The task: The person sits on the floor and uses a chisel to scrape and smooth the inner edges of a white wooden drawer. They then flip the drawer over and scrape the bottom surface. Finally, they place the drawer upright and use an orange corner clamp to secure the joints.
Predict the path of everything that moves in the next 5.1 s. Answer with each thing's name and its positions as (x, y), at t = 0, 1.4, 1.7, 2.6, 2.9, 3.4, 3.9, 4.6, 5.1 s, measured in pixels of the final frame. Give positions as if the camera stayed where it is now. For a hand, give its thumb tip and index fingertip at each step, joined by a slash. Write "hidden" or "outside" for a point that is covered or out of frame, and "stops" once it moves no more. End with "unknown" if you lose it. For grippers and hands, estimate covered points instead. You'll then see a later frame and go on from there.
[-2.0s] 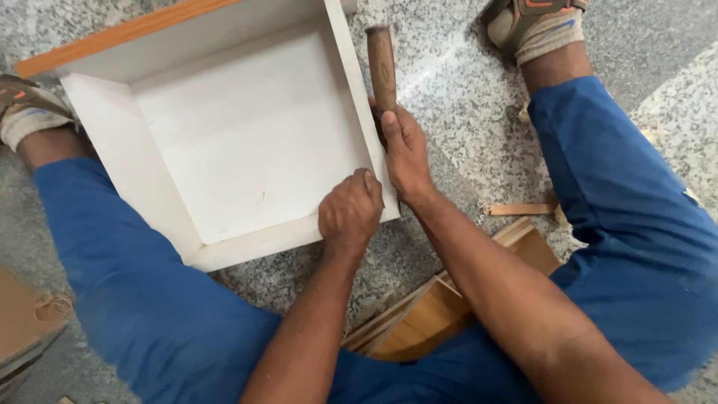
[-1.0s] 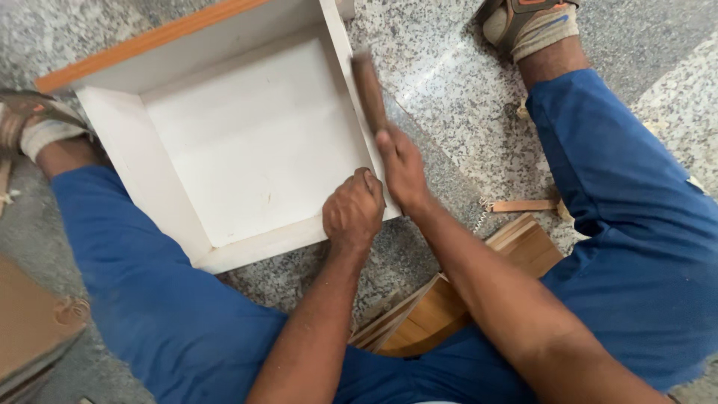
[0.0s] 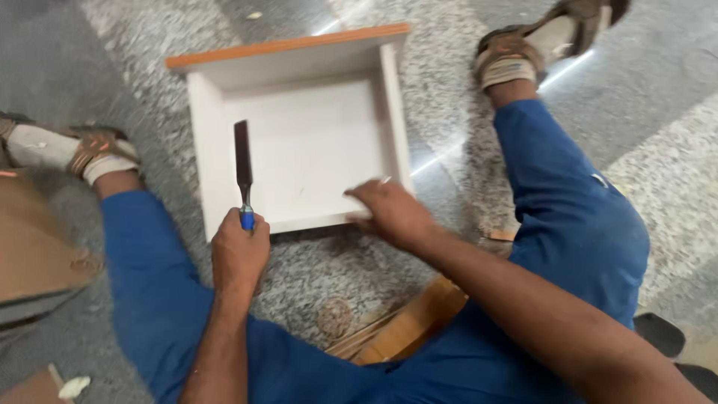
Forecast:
white drawer with wood-grain front: (298, 135) (271, 164) (274, 146) (325, 124) (325, 124) (325, 124) (319, 146) (313, 163) (307, 170)
wide chisel with wooden handle: (246, 202) (154, 199) (187, 162) (153, 157) (152, 122) (303, 386) (370, 371) (371, 381) (370, 379)
left hand: (261, 214)/(253, 219) (171, 206)/(187, 198) (202, 169)/(218, 166) (179, 169)/(141, 167) (163, 132)/(138, 132) (321, 402)/(267, 351) outside/(372, 388) outside/(370, 397) outside/(374, 380)
right hand: (352, 224)/(349, 193) (286, 57)/(283, 100) (308, 61)/(303, 96) (493, 71)/(538, 14) (539, 24)/(542, 19) (413, 277)/(403, 207) (331, 290)/(326, 269) (330, 299)/(322, 283) (324, 298)/(322, 281)

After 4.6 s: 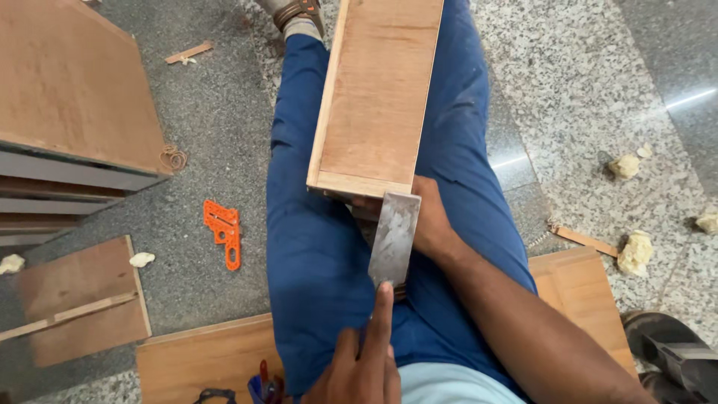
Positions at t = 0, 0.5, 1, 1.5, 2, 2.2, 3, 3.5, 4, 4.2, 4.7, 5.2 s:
white drawer with wood-grain front: (375, 101) (369, 103) (382, 103) (394, 7) stops
wide chisel with wooden handle: (388, 275) (389, 266) (407, 251) (432, 262) (439, 265) (439, 250) (449, 163) (447, 105) (449, 68) (446, 45) (553, 130) (512, 151)
left hand: (385, 353)/(386, 284) (391, 344)/(392, 265) (415, 327)/(404, 247) (444, 357)/(416, 280) (456, 354)/(427, 275) (466, 344)/(432, 265) (492, 244)/(444, 171) (500, 165)/(441, 99) (504, 116)/(446, 61) (501, 86)/(442, 32) (552, 224)/(560, 137) (465, 214)/(458, 175)
right hand: (368, 195)/(363, 186) (361, 202)/(362, 193) (393, 211)/(392, 178) (440, 203)/(427, 204) (439, 205)/(420, 214) (441, 188)/(420, 203) (446, 109)/(437, 136) (441, 42)/(435, 74) (435, 7)/(435, 45) outside/(430, 26) (565, 29)/(536, 55) (515, 44)/(496, 68)

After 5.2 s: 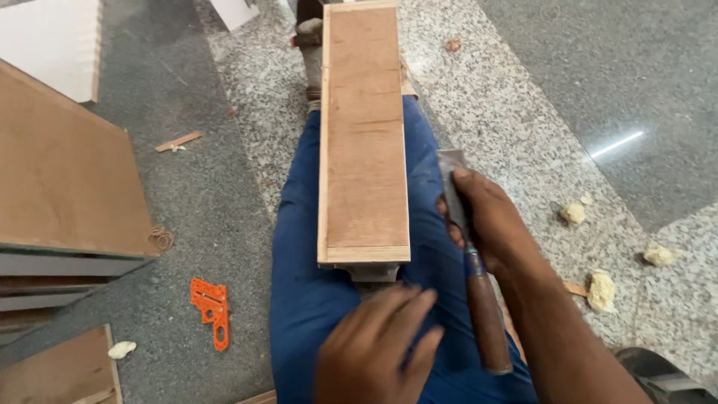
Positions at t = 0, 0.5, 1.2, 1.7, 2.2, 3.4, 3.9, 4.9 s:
white drawer with wood-grain front: (363, 135) (355, 133) (356, 144) (361, 146) (363, 139) (363, 136) (363, 128) (367, 112)
wide chisel with wooden handle: (472, 260) (435, 221) (431, 174) (449, 219) (451, 211) (424, 137) (434, 166) (438, 151)
left hand: (432, 340)/(422, 301) (423, 204)/(410, 152) (487, 267)/(527, 195) (464, 240)/(424, 171) (455, 221)/(425, 165) (428, 151)/(402, 106) (444, 174)/(411, 127) (445, 155)/(415, 108)
right hand: (461, 169)/(448, 186) (421, 159)/(420, 157) (467, 276)/(460, 260) (459, 266)/(460, 222) (462, 248)/(460, 209) (435, 190)/(438, 159) (447, 214)/(451, 184) (463, 204)/(458, 179)

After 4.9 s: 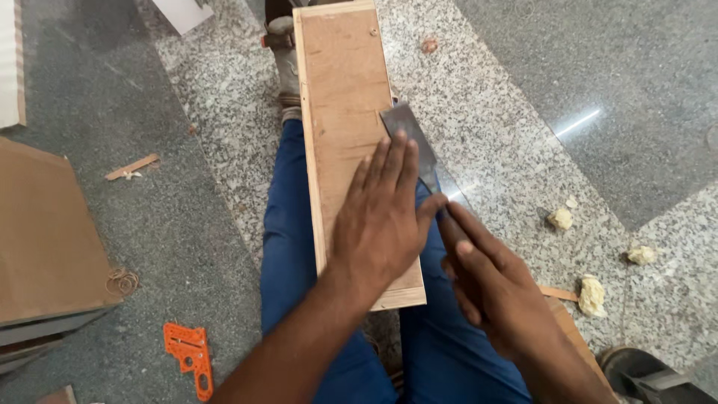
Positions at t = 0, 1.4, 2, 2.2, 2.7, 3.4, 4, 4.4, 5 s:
white drawer with wood-grain front: (353, 155) (365, 134) (370, 134) (373, 149) (379, 153) (386, 151) (416, 153) stops
wide chisel with wooden handle: (433, 191) (423, 85) (414, 43) (404, 26) (445, 66) (469, 66) (578, 202) (562, 222) (548, 230)
left hand: (442, 198)/(406, 144) (425, 90)/(393, 50) (414, 47)/(386, 16) (404, 29)/(376, 2) (385, 28)/(372, 5) (392, 36)/(369, 9) (474, 382)/(466, 304) (416, 276)/(325, 232) (436, 221)/(351, 162)
right hand: (463, 251)/(454, 216) (447, 128)/(434, 103) (433, 77)/(422, 58) (421, 58)/(411, 41) (464, 111)/(457, 88) (473, 112)/(475, 91) (578, 244)/(572, 221) (555, 241)/(556, 236) (547, 246)/(555, 243)

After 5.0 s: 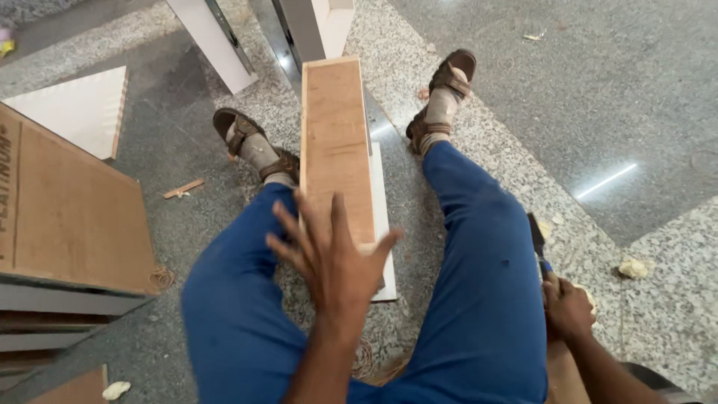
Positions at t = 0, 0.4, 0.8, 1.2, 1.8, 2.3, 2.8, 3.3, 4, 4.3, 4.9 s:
white drawer with wood-grain front: (340, 174) (355, 189) (329, 204) (310, 218) (385, 118) (364, 95) (332, 57) outside (292, 94) stops
wide chisel with wooden handle: (544, 264) (579, 300) stops
drawer with taped wood-grain front and plywood base: (70, 213) (70, 213) (70, 213) (70, 213) (70, 213) (70, 213) (70, 213) (70, 213) (70, 213) outside outside
left hand: (403, 239)/(333, 194) (372, 193)/(338, 150) (259, 208)/(242, 196) (230, 232)/(215, 225) (326, 182)/(318, 184) (343, 159)/(339, 166) (307, 151)/(290, 141) (343, 18)/(330, 14) (86, 246)/(70, 229) outside (8, 317)/outside
right hand: (548, 280)/(559, 279) (591, 196)/(582, 194) (423, 241)/(414, 253) (377, 242)/(366, 247) (423, 119)/(443, 111) (381, 131)/(393, 111) (369, 118)/(368, 113) (362, 54)/(372, 32) unknown

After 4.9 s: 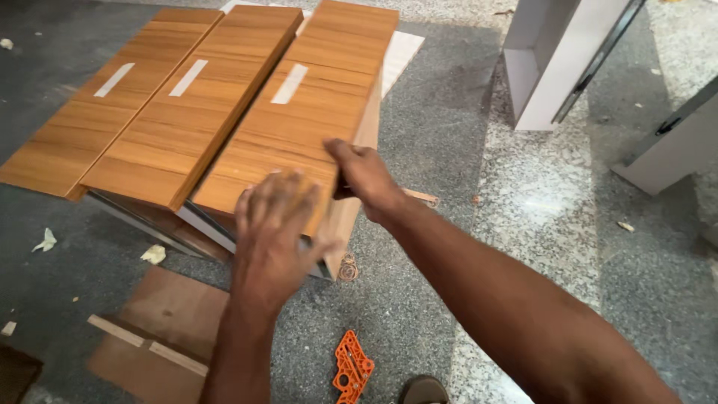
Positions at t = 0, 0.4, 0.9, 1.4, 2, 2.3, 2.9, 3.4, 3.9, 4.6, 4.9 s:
drawer with taped wood-grain front and plywood base: (309, 129) (385, 149) (530, 211) (678, 353) outside outside outside outside outside outside outside
orange plastic clamp tool: (351, 367) (351, 367) (351, 367) (351, 367) (351, 367) (351, 367) (351, 367) (351, 367) (346, 347) (473, 265) outside
left hand: (331, 237)/(311, 181) (333, 210)/(315, 177) (541, 284)/(532, 235) (658, 388)/(623, 361) outside outside outside outside (373, 360)/(351, 330) (495, 271)/(510, 263) outside
right hand: (332, 138)/(324, 162) (438, 147)/(420, 166) (630, 227)/(584, 240) outside outside outside outside outside outside outside outside

